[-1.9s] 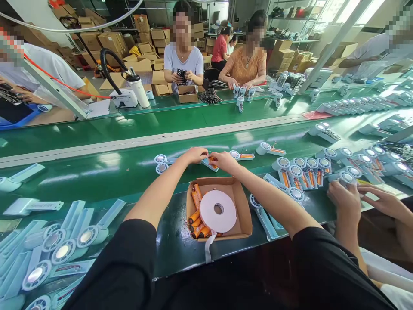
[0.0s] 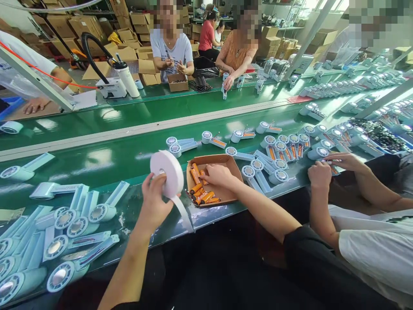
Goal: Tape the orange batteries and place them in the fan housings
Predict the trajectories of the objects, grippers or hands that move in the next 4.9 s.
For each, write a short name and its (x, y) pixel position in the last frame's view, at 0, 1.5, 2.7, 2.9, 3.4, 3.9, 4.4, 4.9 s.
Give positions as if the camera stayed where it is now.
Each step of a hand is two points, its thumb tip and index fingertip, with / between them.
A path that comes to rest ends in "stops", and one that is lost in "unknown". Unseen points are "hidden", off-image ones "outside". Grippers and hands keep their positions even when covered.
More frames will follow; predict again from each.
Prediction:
white tape roll: (166, 174) (210, 187) (212, 187) (212, 187) (212, 187) (211, 172) (154, 179) (172, 185)
orange battery: (203, 174) (272, 145) (163, 155) (167, 157) (167, 160) (178, 153) stops
light blue fan housing: (182, 148) (182, 148) (168, 157) (170, 158) (168, 157) (195, 145) stops
left hand: (172, 193)/(167, 179) (207, 184)/(207, 171) (173, 152)/(171, 151) (176, 151)/(173, 150) (180, 152)/(179, 148) (214, 196)/(212, 179) (165, 194)/(157, 182) (176, 203)/(173, 189)
right hand: (201, 175)/(204, 175) (272, 143)/(277, 144) (175, 156)/(172, 155) (177, 159)/(174, 158) (183, 158)/(180, 157) (246, 174)/(239, 178) (196, 219)/(202, 220) (197, 173)/(196, 171)

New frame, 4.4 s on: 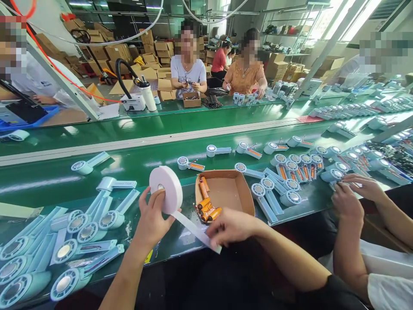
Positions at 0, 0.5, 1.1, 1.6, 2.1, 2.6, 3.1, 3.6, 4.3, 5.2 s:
white tape roll: (166, 189) (182, 197) (193, 201) (194, 197) (213, 214) (215, 205) stops
orange battery: hidden (207, 183) (214, 189) (217, 192) (255, 168) (278, 193) (271, 178) (197, 157) (193, 166) (202, 162)
light blue fan housing: (218, 151) (218, 151) (218, 151) (218, 151) (218, 151) (235, 144) (210, 147) (187, 165) (190, 166) (198, 162)
left hand: (175, 206)/(169, 193) (184, 215)/(183, 200) (179, 215)/(194, 204) (181, 209)/(196, 200) (210, 229)/(213, 211) (234, 158)/(234, 153) (204, 152)/(207, 153) (190, 163)/(187, 164) (195, 161)/(193, 158) (201, 161)/(199, 157)
right hand: (206, 235)/(210, 237) (207, 186)/(205, 184) (212, 200)/(206, 185) (214, 197)/(208, 183) (255, 168)/(255, 166) (275, 198)/(284, 196) (266, 184)/(278, 189) (196, 158)/(197, 153) (195, 171)/(193, 167) (199, 165)/(198, 162)

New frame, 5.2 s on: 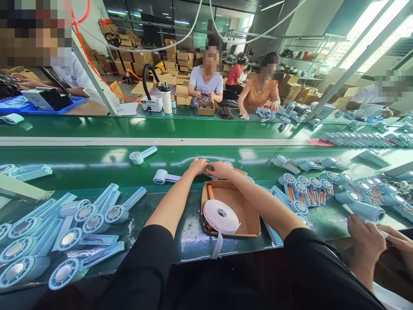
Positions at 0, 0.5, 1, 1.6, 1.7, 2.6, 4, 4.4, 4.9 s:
white tape roll: (221, 216) (221, 216) (221, 216) (221, 216) (221, 216) (173, 212) (201, 227) (172, 229) (171, 228)
orange battery: (210, 170) (211, 172) (217, 175) (223, 173) (225, 174) (241, 177) stops
orange battery: hidden hidden hidden hidden hidden hidden (240, 222) (296, 220) (301, 222)
light blue fan housing: (206, 169) (207, 170) (211, 172) (219, 170) (242, 173) stops
light blue fan housing: (166, 177) (166, 177) (166, 177) (166, 177) (166, 177) (166, 177) (166, 177) (166, 177) (199, 163)
left hand: (208, 168)/(206, 164) (210, 168)/(208, 164) (214, 169)/(212, 165) (221, 170)/(221, 163) (222, 193)/(224, 180) (176, 233)/(172, 211) (208, 244)/(208, 227) (174, 230)/(176, 215) (199, 172)/(199, 167)
right hand: (207, 172)/(205, 169) (209, 175)/(207, 173) (215, 172)/(216, 174) (226, 174)/(225, 176) (245, 182)/(242, 191) (207, 248)/(203, 243) (232, 219)/(237, 206) (297, 216)/(305, 208) (296, 223)/(312, 218)

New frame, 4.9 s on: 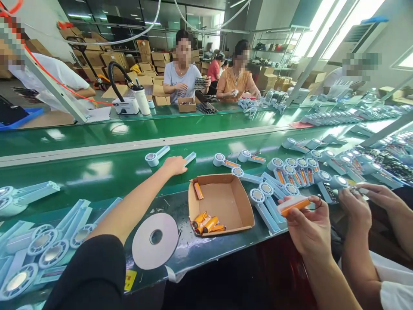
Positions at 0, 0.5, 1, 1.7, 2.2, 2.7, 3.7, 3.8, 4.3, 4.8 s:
white tape roll: (156, 240) (156, 240) (156, 240) (156, 240) (155, 230) (144, 214) (182, 230) (185, 232) (147, 230) (147, 230)
orange battery: (295, 206) (205, 158) (197, 164) (222, 168) stops
orange battery: hidden hidden hidden hidden hidden (201, 222) (217, 211) (222, 201) (281, 200) (261, 178)
light blue fan housing: (183, 162) (188, 166) (192, 166) (215, 167) stops
light blue fan housing: (156, 156) (156, 156) (156, 156) (156, 156) (156, 156) (156, 156) (156, 156) (156, 156) (156, 156) (170, 161)
left hand: (187, 172)/(186, 167) (187, 165)/(189, 167) (193, 164)/(194, 165) (173, 214)/(177, 201) (152, 259)/(155, 235) (162, 237)/(153, 218) (195, 246)/(191, 228) (192, 249)/(187, 232) (189, 167)/(187, 159) unknown
right hand: (290, 208)/(306, 200) (207, 161)/(210, 157) (199, 169)/(196, 167) (229, 171)/(229, 184) (201, 244)/(195, 228) (195, 231)/(192, 228) (216, 206)/(218, 196) (230, 198)/(231, 190) (279, 204)/(288, 191) (256, 183)/(264, 170)

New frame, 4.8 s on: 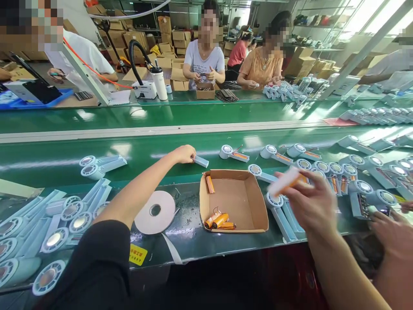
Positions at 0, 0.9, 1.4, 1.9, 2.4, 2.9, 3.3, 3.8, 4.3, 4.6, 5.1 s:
white tape roll: (155, 212) (155, 212) (155, 212) (154, 211) (162, 207) (183, 216) (180, 213) (180, 216) (184, 215) (193, 221) (204, 226)
orange battery: (287, 182) (203, 162) (214, 161) (230, 160) (251, 159) stops
orange battery: (210, 184) (210, 184) (210, 184) (210, 184) (210, 184) (216, 181) (229, 218) (224, 224) (246, 219) (249, 220) (237, 223)
light blue fan housing: (189, 150) (200, 159) (203, 164) (206, 159) (243, 157) stops
right hand: (279, 186)/(290, 172) (201, 169)/(201, 165) unknown

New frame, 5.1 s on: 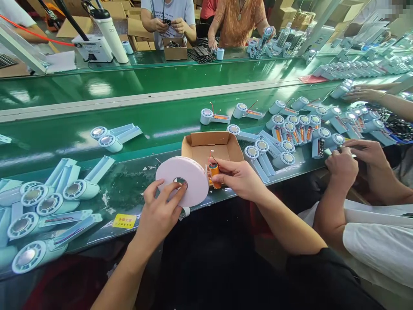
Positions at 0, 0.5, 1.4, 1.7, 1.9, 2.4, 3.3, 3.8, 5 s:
white tape roll: (182, 181) (181, 176) (150, 179) (150, 179) (150, 179) (150, 179) (150, 179) (150, 179) (129, 175)
orange battery: (215, 175) (214, 171) (271, 152) (209, 116) (191, 118) (192, 125) (193, 127) hidden hidden
light blue fan housing: (119, 139) (119, 139) (135, 138) (177, 128) (181, 127) (185, 127) (187, 124) (198, 114) (209, 115)
left hand: (172, 199)/(187, 185) (179, 193)/(188, 178) (140, 146)/(143, 145) (173, 133)/(177, 133) (179, 129)/(179, 131) (181, 129)/(186, 131) (192, 120)/(189, 118) (188, 126)/(189, 118) (148, 191)/(135, 179)
right hand: (209, 178)/(204, 161) (206, 185)/(203, 160) (268, 153)/(280, 138) (209, 119)/(212, 109) (191, 121)/(187, 114) (192, 129)/(189, 127) (192, 131)/(189, 128) (202, 122)/(200, 122) (201, 179)/(198, 164)

